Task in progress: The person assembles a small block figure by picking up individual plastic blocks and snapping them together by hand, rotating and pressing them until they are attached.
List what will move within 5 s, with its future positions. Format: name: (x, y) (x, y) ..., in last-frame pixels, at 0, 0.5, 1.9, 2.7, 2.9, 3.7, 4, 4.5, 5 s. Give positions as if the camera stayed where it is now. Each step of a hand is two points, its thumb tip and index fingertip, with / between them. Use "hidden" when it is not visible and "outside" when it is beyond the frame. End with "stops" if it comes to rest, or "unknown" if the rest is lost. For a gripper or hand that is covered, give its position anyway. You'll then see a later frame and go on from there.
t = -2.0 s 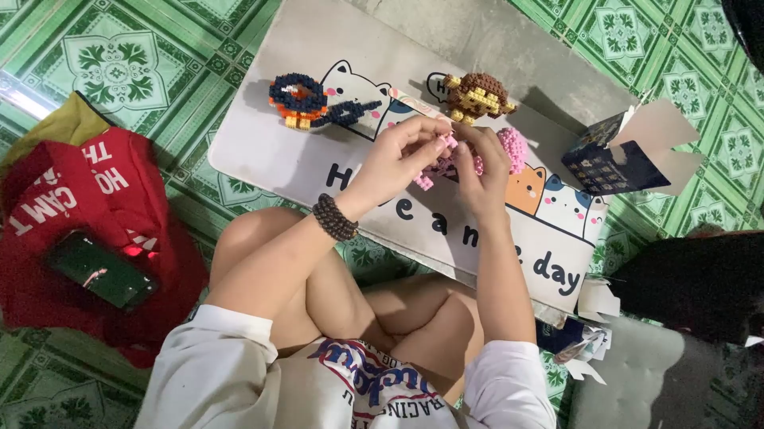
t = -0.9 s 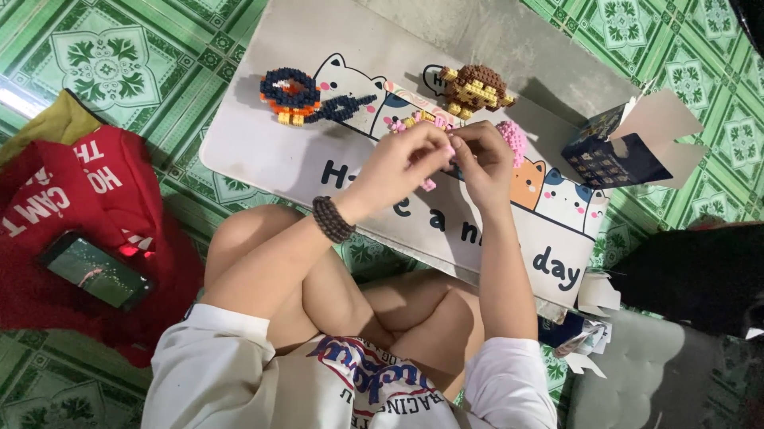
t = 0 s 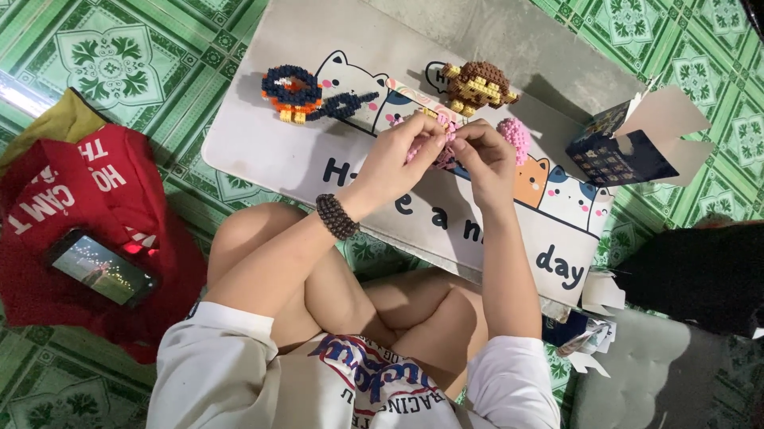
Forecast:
left hand: (442, 141)/(442, 139) (440, 146)/(436, 146) (446, 139)/(441, 140) (451, 137)/(446, 129) (447, 127)/(449, 123) (448, 145)/(450, 137) (444, 140)/(445, 135) (442, 141)/(442, 138) (448, 143)/(446, 144)
right hand: (455, 140)/(452, 139) (448, 144)/(445, 142) (456, 136)/(452, 138) (443, 136)/(443, 135) (439, 133)/(447, 150) (466, 134)/(459, 131) (455, 140)/(450, 143) stops

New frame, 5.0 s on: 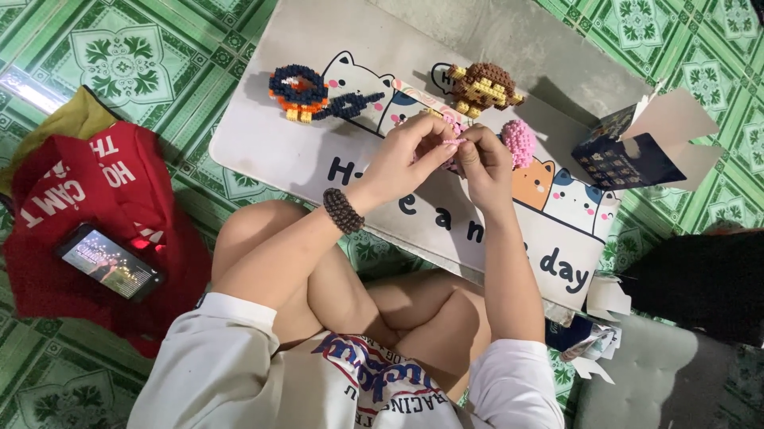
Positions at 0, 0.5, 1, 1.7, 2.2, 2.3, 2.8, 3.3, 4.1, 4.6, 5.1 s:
small pink block strip: (455, 142) (458, 147) (449, 137) (444, 124) (450, 136) (450, 137) (451, 135) (452, 134) (439, 133) (445, 128) (449, 133)
left hand: (453, 144)/(452, 145) (456, 147)/(454, 150) (445, 139)/(442, 137) (444, 120)/(440, 116) (448, 139)/(455, 131) (448, 139)/(457, 132) (444, 140)/(449, 137) (443, 140)/(447, 135) (437, 126)/(440, 119) (438, 127)/(449, 123) (440, 141)/(445, 134)
right hand: (466, 139)/(455, 148) (471, 146)/(456, 149) (456, 139)/(449, 144) (437, 139)/(448, 138) (459, 138)/(451, 136) (459, 138)/(453, 136) (463, 137)/(456, 135) (463, 139)/(459, 139) (446, 144)/(444, 142) (453, 136)/(447, 129) (456, 138)/(448, 141)

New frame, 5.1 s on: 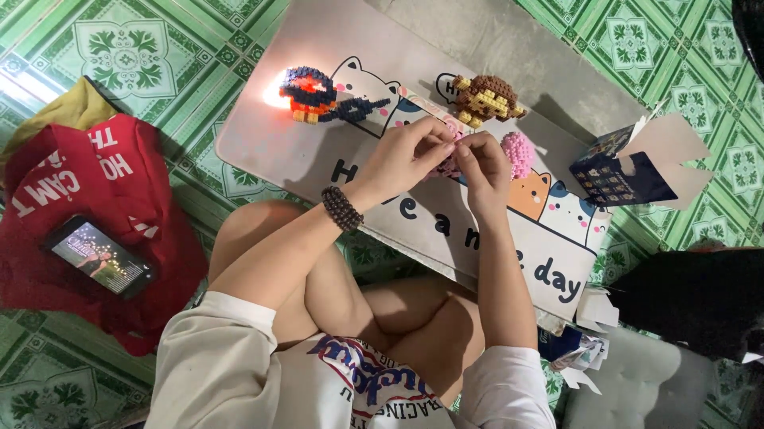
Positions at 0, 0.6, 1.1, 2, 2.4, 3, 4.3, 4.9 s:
right hand: (461, 146)/(453, 149) (465, 147)/(459, 148) (459, 146)/(453, 147) (448, 147)/(448, 140) (459, 145)/(457, 142) (454, 148)/(452, 148) (449, 156)/(447, 159) (469, 146)/(458, 152)

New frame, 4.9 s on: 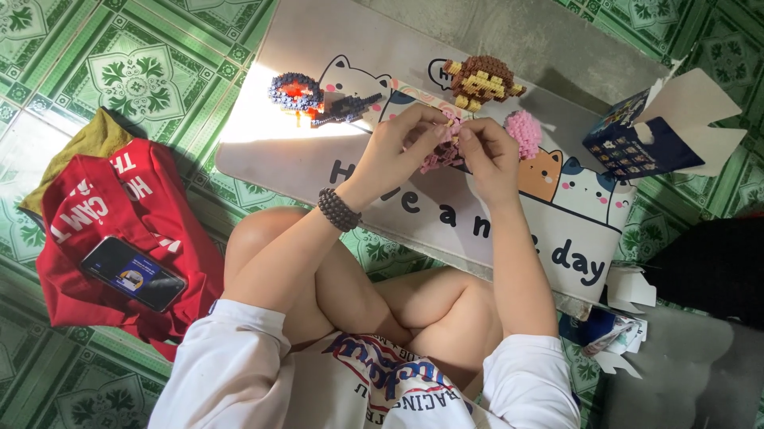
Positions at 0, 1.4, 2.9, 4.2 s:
small pink block strip: (455, 127) (442, 141) (444, 134) (439, 135)
right hand: (466, 129)/(457, 137) (446, 152)/(441, 134) (445, 143)/(437, 149) (442, 139)/(438, 137)

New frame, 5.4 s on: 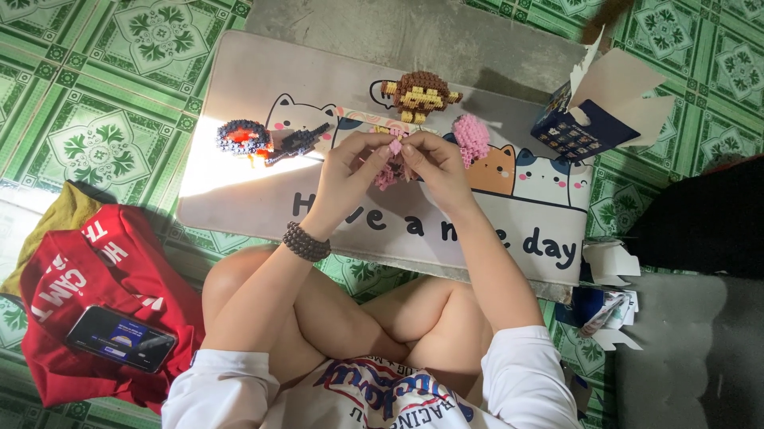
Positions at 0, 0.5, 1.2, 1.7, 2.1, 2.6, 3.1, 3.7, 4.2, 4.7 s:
right hand: (406, 146)/(398, 152) (404, 146)/(399, 149) (398, 150)/(401, 148) (395, 152)/(398, 148) (396, 149)/(400, 142) (389, 157)/(397, 152) (394, 147)/(393, 142) (395, 150)/(391, 144) (406, 142)/(403, 130) (449, 154)/(466, 121)

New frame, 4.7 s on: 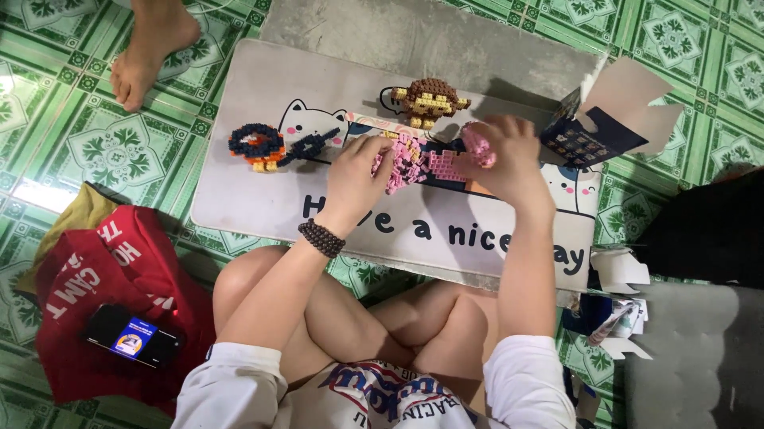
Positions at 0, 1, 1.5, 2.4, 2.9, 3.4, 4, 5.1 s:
pink block figure section with brown and yellow inside: (445, 164) (402, 141) (397, 137) (407, 146) (410, 147) (436, 152) (467, 130) (452, 124)
left hand: (390, 153)/(391, 147) (420, 168)/(405, 142) (410, 163)/(402, 143) (415, 176)/(413, 150) (416, 176)/(414, 158) (400, 157)/(405, 154) (389, 149)/(411, 152) (412, 170)/(404, 118)
right hand: (452, 160)/(468, 129) (433, 144)/(419, 124) (416, 154)/(411, 125) (414, 161)/(412, 129) (414, 162)/(416, 131) (465, 139)/(424, 120) (489, 112)/(475, 97) (416, 151)/(409, 132)

